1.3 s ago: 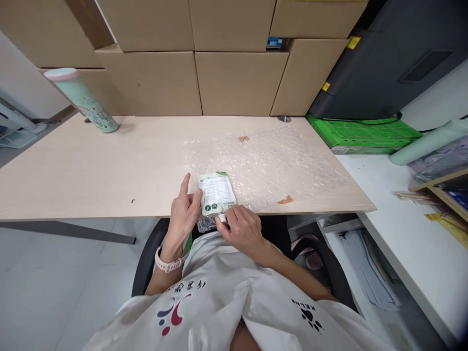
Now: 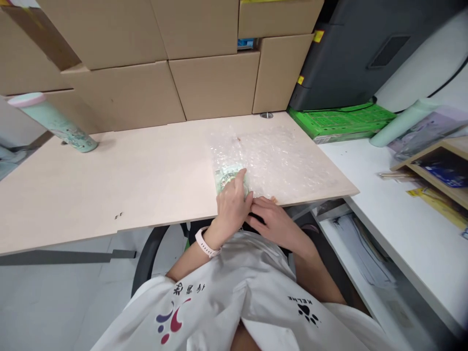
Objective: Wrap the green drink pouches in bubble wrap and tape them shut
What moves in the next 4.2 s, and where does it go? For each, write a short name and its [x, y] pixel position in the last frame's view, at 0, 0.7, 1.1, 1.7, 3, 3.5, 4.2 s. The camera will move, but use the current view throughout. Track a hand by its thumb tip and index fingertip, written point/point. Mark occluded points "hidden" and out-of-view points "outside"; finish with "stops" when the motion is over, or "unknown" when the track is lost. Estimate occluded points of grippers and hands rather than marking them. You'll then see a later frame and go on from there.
green drink pouch: [230, 179] [232, 188] [236, 191] [256, 181] [275, 183] [272, 206] [269, 224]
clear bubble wrap sheet: [267, 164] [262, 167] [265, 166] [266, 167] [266, 168] [268, 184] [256, 185]
left hand: [259, 207]/[262, 194] [217, 199]/[205, 174] [223, 199]/[216, 172] [264, 216]/[269, 177] [269, 208]/[292, 196] [262, 231]/[280, 233] [248, 189]/[269, 173]
right hand: [262, 192]/[254, 193] [247, 187]/[239, 189] [239, 197]/[234, 189] [277, 202]/[272, 196] [291, 201]/[287, 208] [283, 214]/[266, 215] [279, 236]/[269, 223]

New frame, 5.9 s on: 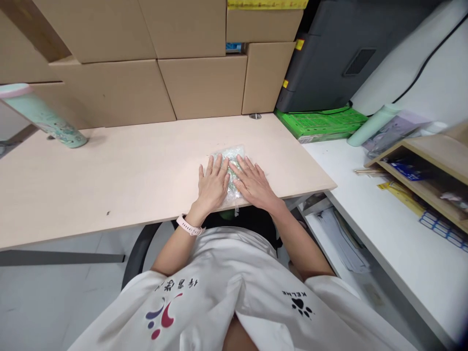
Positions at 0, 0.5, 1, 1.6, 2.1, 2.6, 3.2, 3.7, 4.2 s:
green drink pouch: [231, 174] [233, 170] [212, 165] [205, 176] [209, 173] [179, 186] [205, 190] [219, 180] [218, 178]
clear bubble wrap sheet: [231, 175] [234, 177] [226, 166] [215, 161] [218, 161] [206, 172] [231, 174] [234, 169] [233, 168]
left hand: [229, 176]/[231, 159] [199, 189]/[202, 181] [221, 178]/[203, 156] [218, 194]/[213, 180] [216, 189]/[199, 168] [180, 198]/[163, 178] [204, 192]/[193, 176] [161, 192]/[142, 181] [165, 203]/[167, 190]
right hand: [233, 182]/[228, 164] [272, 180]/[264, 177] [225, 175]/[211, 167] [240, 174]/[234, 164] [227, 174]/[218, 175] [199, 196]/[189, 186] [229, 207]/[222, 193] [227, 199]/[224, 178] [233, 198]/[225, 191]

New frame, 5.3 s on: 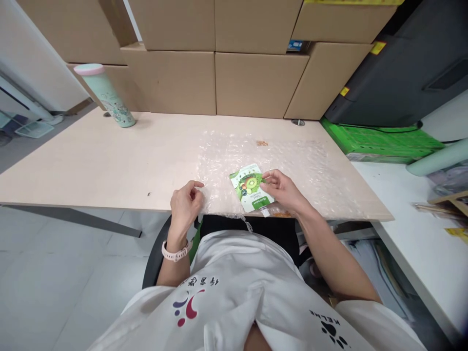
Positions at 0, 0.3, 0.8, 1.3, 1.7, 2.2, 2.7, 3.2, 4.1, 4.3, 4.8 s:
green drink pouch: [251, 188] [273, 180] [232, 187] [231, 190] [228, 192] [255, 181] [259, 182] [263, 189] [295, 188] [292, 188] [285, 189]
clear bubble wrap sheet: [282, 175] [289, 175] [286, 176] [283, 176] [284, 177] [291, 172] [295, 167] [297, 171] [310, 172] [310, 171] [307, 176]
left hand: [197, 195]/[203, 188] [205, 196]/[213, 190] [208, 197]/[214, 182] [208, 197]/[214, 182] [208, 197]/[210, 180] [267, 190]/[268, 173] [283, 210]/[289, 204] [252, 192]/[252, 183] [338, 225]/[332, 185] [314, 222]/[325, 209] [293, 222]/[299, 213]
right hand: [259, 185]/[261, 181] [277, 181]/[279, 178] [238, 185]/[239, 184] [235, 190]/[231, 186] [237, 201]/[228, 189] [272, 184]/[252, 185] [284, 190]/[269, 183] [279, 197]/[269, 186] [321, 205]/[309, 190] [318, 210]/[302, 198] [316, 201]/[308, 186]

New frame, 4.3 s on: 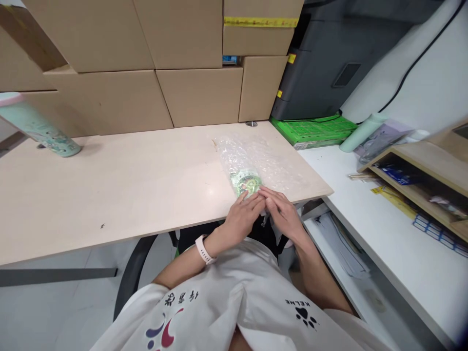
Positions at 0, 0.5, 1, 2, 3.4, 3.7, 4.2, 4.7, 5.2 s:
green drink pouch: [247, 185] [243, 188] [244, 187] [282, 186] [269, 191] [268, 180] [244, 177] [242, 175] [238, 169]
clear bubble wrap sheet: [257, 168] [258, 172] [259, 169] [275, 168] [268, 199] [266, 185] [245, 180] [242, 180] [239, 179]
left hand: [269, 212]/[276, 198] [256, 216]/[260, 206] [226, 193]/[219, 174] [297, 216]/[301, 201] [253, 179]/[252, 169] [239, 173]/[252, 167] [238, 175]/[237, 156] [228, 184]/[227, 167] [225, 183]/[223, 166]
right hand: [270, 200]/[258, 193] [268, 193]/[261, 180] [248, 214]/[250, 195] [301, 208]/[294, 209] [279, 221]/[276, 198] [270, 193]/[270, 189] [255, 188]/[253, 173] [274, 182]/[269, 172] [259, 173]/[251, 161]

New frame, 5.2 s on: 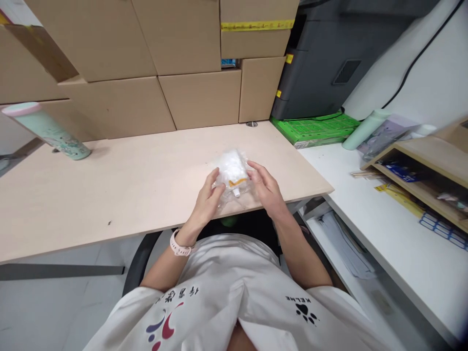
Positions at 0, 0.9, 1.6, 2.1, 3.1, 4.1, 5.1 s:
green drink pouch: [233, 170] [217, 188] [217, 186] [198, 186] [193, 185] [181, 188] [162, 195]
clear bubble wrap sheet: [235, 178] [233, 174] [233, 171] [231, 174] [231, 174] [225, 175] [222, 176]
left hand: [221, 183]/[219, 167] [244, 217]/[237, 198] [230, 207]/[238, 197] [166, 200]/[159, 186] [167, 205]/[170, 202] [151, 208]/[152, 197] [146, 208]/[150, 199]
right hand: [253, 173]/[246, 162] [244, 199]/[237, 193] [244, 196]/[234, 184] [261, 183]/[252, 179] [209, 179]/[205, 172] [196, 186]/[194, 179] [179, 188]/[174, 187]

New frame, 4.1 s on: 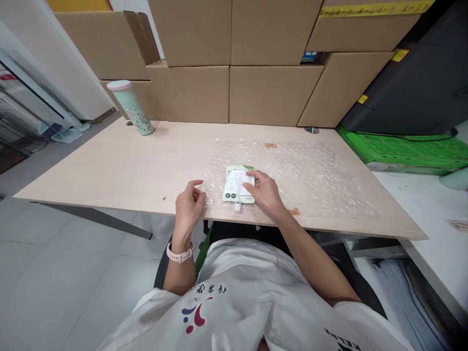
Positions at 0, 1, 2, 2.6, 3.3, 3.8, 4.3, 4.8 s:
green drink pouch: [239, 184] [218, 186] [258, 185] [264, 189] [308, 196] [306, 196] [351, 192] [328, 214]
clear bubble wrap sheet: [285, 181] [280, 181] [293, 172] [297, 173] [315, 181] [316, 182] [313, 176] [299, 190]
left hand: [203, 194]/[205, 184] [198, 194]/[201, 186] [273, 200]/[280, 202] [236, 188]/[235, 175] [321, 240]/[320, 210] [268, 195]/[270, 181] [332, 238]/[351, 216] [297, 239]/[321, 231]
right hand: [246, 184]/[245, 176] [229, 181]/[224, 179] [284, 191]/[277, 186] [274, 197]/[263, 191] [327, 218]/[313, 208] [289, 229]/[294, 199] [332, 197]/[325, 191] [312, 232]/[300, 242]

